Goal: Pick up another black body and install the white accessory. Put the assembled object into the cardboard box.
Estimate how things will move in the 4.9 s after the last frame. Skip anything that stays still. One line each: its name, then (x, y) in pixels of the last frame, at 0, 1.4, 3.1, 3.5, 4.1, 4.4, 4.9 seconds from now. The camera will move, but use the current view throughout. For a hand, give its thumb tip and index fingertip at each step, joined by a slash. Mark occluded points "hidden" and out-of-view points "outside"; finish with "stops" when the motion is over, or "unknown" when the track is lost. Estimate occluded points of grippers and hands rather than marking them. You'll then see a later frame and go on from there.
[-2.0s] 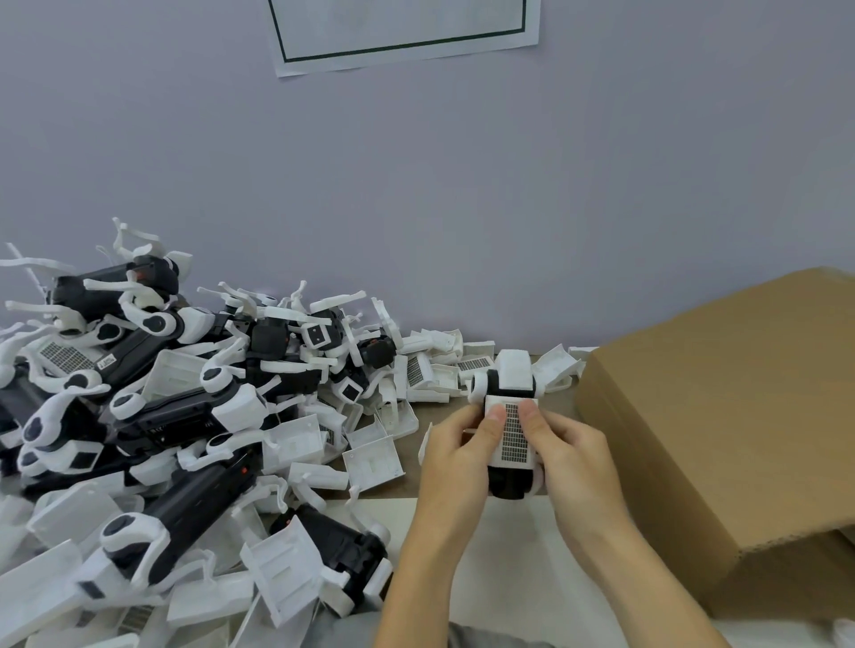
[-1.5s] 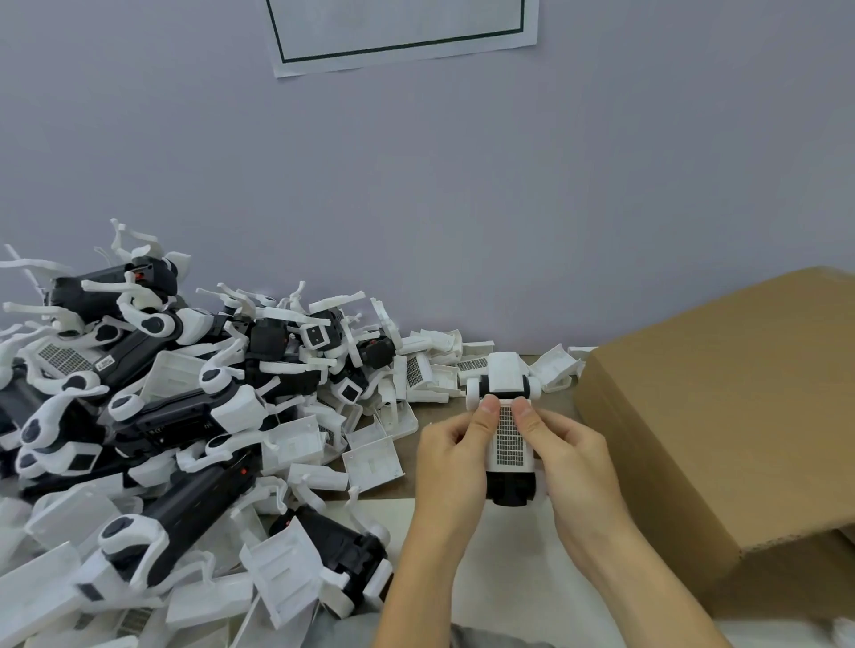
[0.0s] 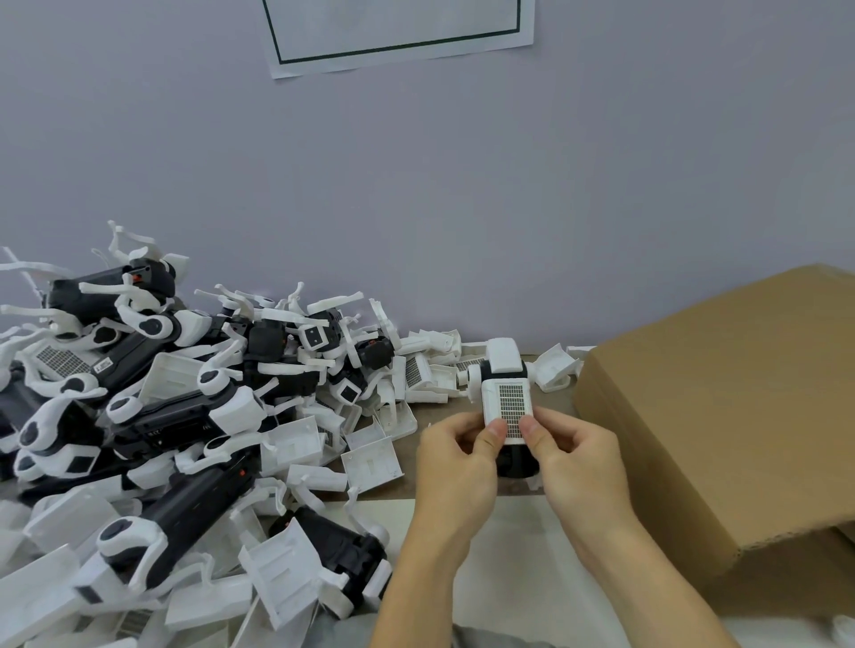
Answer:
black robot dog body with white legs: (322, 331) (322, 331) (322, 331) (379, 329) (475, 325) (528, 323) (503, 425)
left hand: (497, 416)/(510, 405) (449, 389)/(466, 380) (464, 428)/(480, 437) unknown
right hand: (521, 416)/(506, 398) (545, 400)/(514, 411) (436, 347)/(428, 341) unknown

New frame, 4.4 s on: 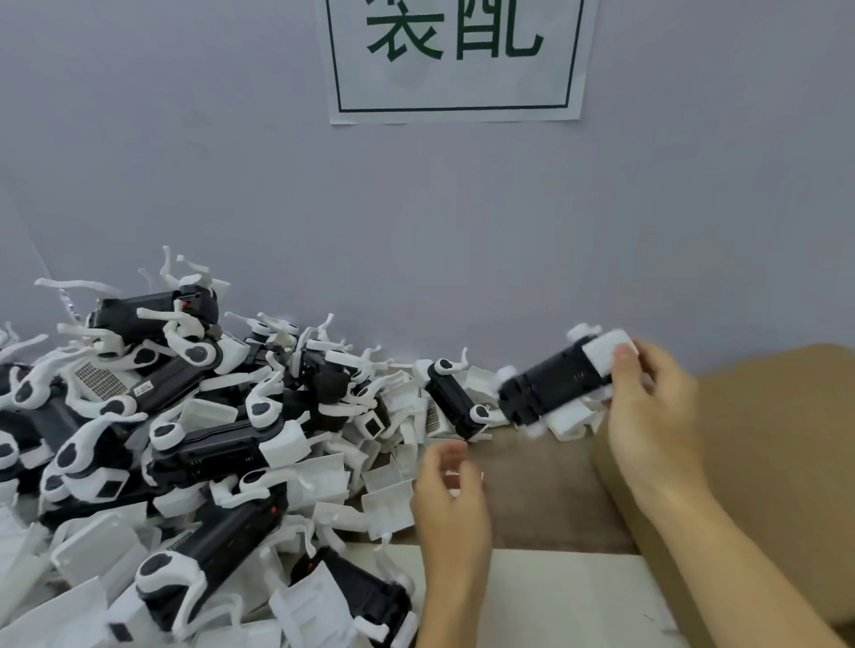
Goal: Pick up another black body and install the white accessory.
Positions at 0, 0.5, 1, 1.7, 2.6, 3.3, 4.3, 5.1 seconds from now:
black robot dog body with white legs: (561, 379) (531, 478) (481, 460) (511, 465) (553, 483) (465, 465) (473, 454) (483, 455)
left hand: (466, 462)/(475, 444) (575, 497)/(559, 482) (465, 457)/(489, 459) (514, 460)/(517, 446) (540, 514)/(577, 485) (449, 442)/(481, 450) (455, 446)/(485, 439) (475, 446)/(492, 438)
right hand: (625, 344)/(595, 344) (561, 446)/(552, 428) (511, 488)/(506, 465) (497, 517)/(497, 496) (536, 464)/(558, 443) (578, 450)/(567, 426) (493, 492)/(485, 472) (516, 511)/(491, 480)

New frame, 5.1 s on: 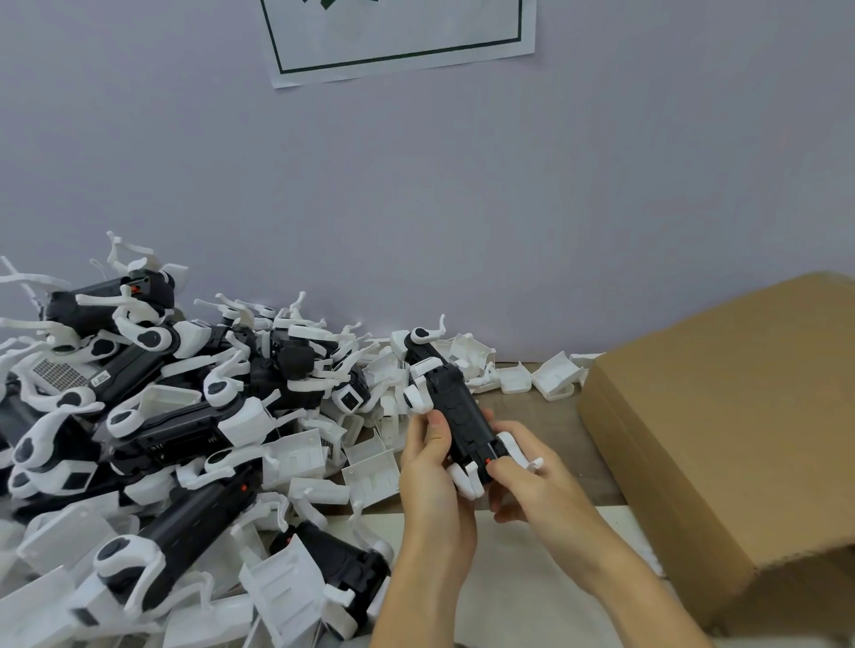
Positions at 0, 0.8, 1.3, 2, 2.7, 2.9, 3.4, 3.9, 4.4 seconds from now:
black robot dog body with white legs: (461, 418) (460, 420) (463, 418) (465, 421) (437, 427) (458, 420) (420, 411) (384, 423) (441, 415)
white cover with grid pattern: (449, 467) (449, 467) (449, 467) (449, 467) (449, 467) (449, 467) (449, 467) (452, 465) (511, 436)
left hand: (445, 408)/(466, 400) (436, 408)/(461, 401) (443, 409)/(465, 402) (440, 410)/(464, 405) (438, 398)/(467, 412) (443, 406)/(475, 414) (403, 405)/(445, 403) (366, 414)/(392, 408) (428, 401)/(454, 407)
right hand: (489, 469)/(463, 440) (484, 474)/(458, 440) (479, 453)/(462, 439) (486, 468)/(460, 440) (462, 446)/(472, 409) (468, 443)/(491, 391) (510, 416)/(499, 410) (462, 491)/(451, 477) (507, 450)/(515, 422)

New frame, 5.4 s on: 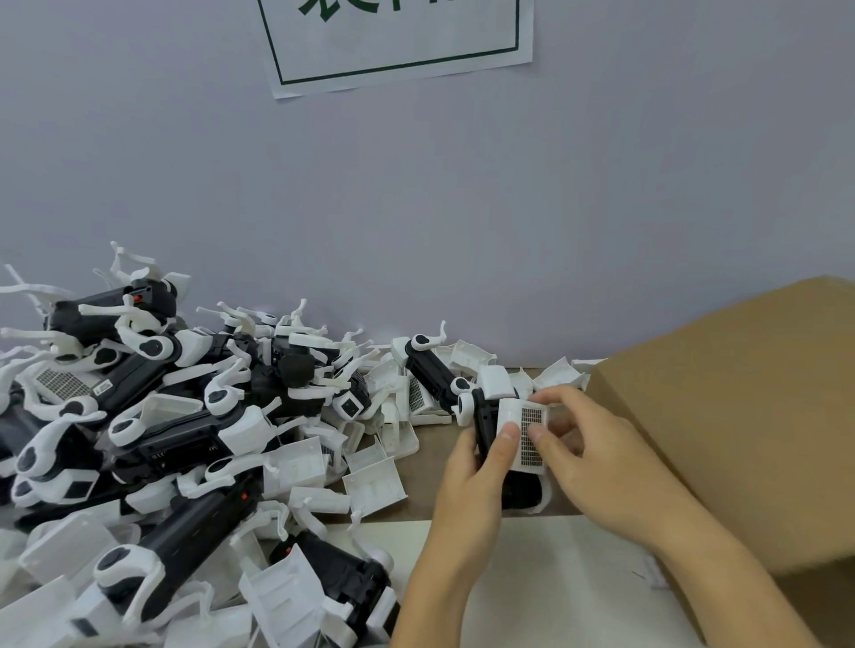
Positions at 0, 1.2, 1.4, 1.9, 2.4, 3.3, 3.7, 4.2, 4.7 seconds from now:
black robot dog body with white legs: (505, 438) (495, 428) (482, 426) (501, 440) (502, 447) (493, 439) (497, 423) (491, 425) (481, 428)
white cover with grid pattern: (524, 436) (500, 431) (489, 431) (502, 445) (502, 451) (493, 441) (495, 422) (491, 420) (481, 421)
left hand: (515, 425)/(521, 415) (471, 414)/(509, 410) (463, 407)/(492, 400) (498, 419)/(521, 413) (483, 414)/(515, 442) (482, 422)/(508, 429) (494, 434)/(502, 408) (487, 434)/(493, 416) (500, 421)/(484, 433)
right hand: (528, 423)/(521, 404) (475, 419)/(490, 433) (465, 424)/(469, 430) (500, 410)/(473, 441) (503, 410)/(484, 452) (502, 424)/(480, 429) (511, 421)/(491, 410) (503, 428)/(486, 411) (505, 422)/(510, 417)

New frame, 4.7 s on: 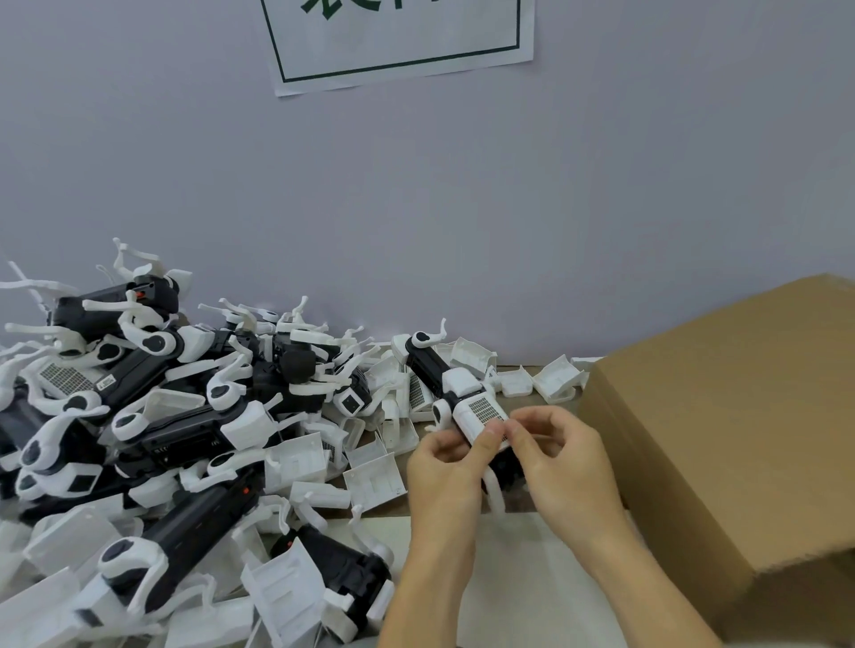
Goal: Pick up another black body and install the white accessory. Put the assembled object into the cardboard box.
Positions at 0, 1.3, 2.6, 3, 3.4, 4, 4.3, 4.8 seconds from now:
black robot dog body with white legs: (481, 425) (534, 473) hidden hidden hidden hidden hidden hidden
black robot dog body with white legs: (429, 366) (429, 366) (421, 365) (457, 366) (529, 417) (486, 450) (474, 437) (522, 448)
left hand: (500, 418)/(483, 429) (434, 425)/(474, 425) (477, 486)/(496, 493) (470, 493)/(489, 498) (455, 483)/(481, 480) (469, 425)/(499, 427) (460, 426)/(491, 443) (521, 439)/(530, 437)
right hand: (505, 418)/(509, 414) (548, 480)/(545, 493) (413, 390)/(435, 378) (471, 374)/(477, 372) (557, 439)/(530, 454) (516, 469)/(489, 461) (507, 469)/(491, 458) (489, 508)/(500, 445)

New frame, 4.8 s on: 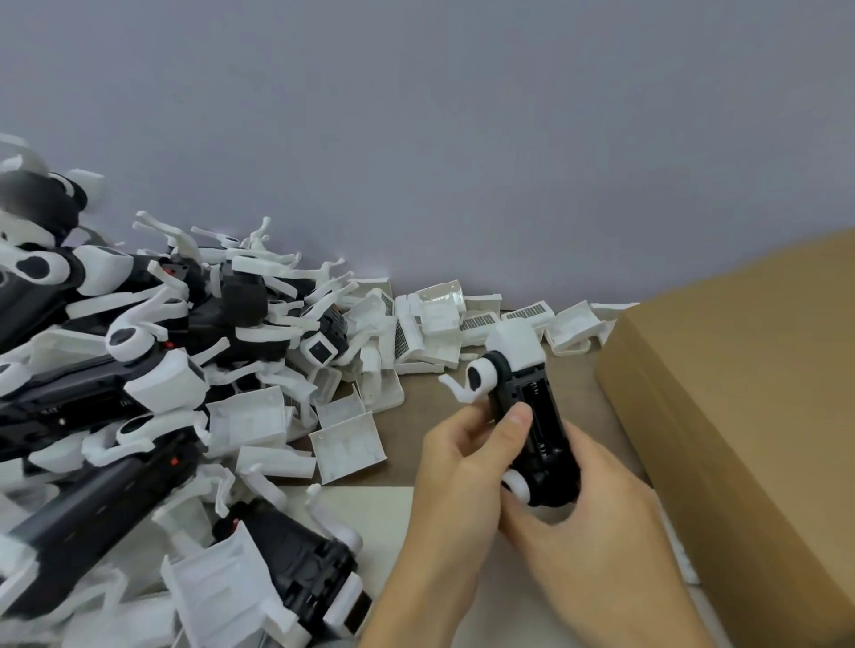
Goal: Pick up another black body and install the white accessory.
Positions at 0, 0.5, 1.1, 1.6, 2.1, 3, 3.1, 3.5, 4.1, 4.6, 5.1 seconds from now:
black robot dog body with white legs: (532, 420) (535, 414) (560, 436) (571, 446) (450, 404) (482, 408) (486, 411) (501, 418) stops
left hand: (532, 409)/(543, 405) (537, 403)/(555, 413) (537, 462)/(570, 424) (583, 470)/(585, 447) (414, 376)/(453, 370) (456, 386)/(495, 371) (462, 381)/(511, 375) (489, 383)/(526, 382) (492, 390)/(518, 380) (501, 381)/(525, 377) (508, 385)/(532, 383)
right hand: (486, 497)/(503, 412) (495, 488)/(502, 444) (560, 452)/(603, 363) (587, 437)/(608, 374) (555, 421)/(565, 385) (525, 456)/(505, 425) (505, 463)/(483, 445) (506, 475)/(502, 425) (497, 462)/(507, 413) (504, 468)/(507, 419) (501, 447)/(528, 411)

